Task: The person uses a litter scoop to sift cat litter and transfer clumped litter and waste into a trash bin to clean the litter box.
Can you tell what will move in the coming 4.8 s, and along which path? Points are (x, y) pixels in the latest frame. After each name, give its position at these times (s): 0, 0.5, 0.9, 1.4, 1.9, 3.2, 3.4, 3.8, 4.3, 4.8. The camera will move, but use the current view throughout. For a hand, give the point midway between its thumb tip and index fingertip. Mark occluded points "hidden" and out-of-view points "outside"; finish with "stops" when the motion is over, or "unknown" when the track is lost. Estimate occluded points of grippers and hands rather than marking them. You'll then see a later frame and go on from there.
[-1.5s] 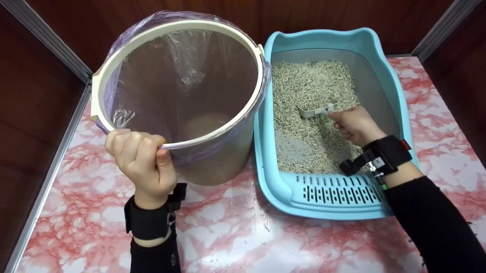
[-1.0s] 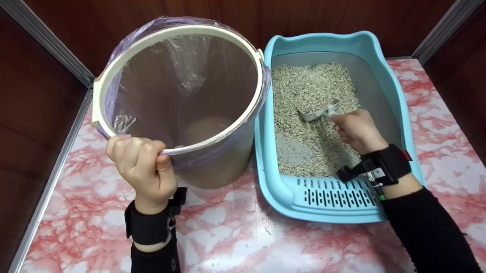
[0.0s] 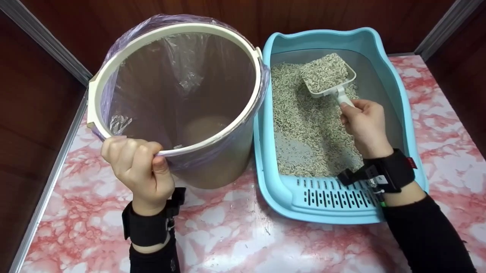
white slotted litter scoop: (332, 82) (333, 79) (327, 81) (326, 76) (333, 72) (333, 71) (334, 68) stops
right hand: (343, 101) (345, 99) (345, 100) (348, 97) (347, 95) (355, 96) (357, 94) (357, 95) (351, 94) (350, 95)

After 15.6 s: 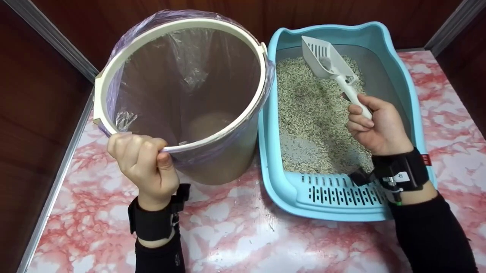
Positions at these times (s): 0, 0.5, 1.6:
white slotted litter scoop: (331, 67) (341, 63) hidden
small gray litter clump: (325, 63) (353, 57) hidden

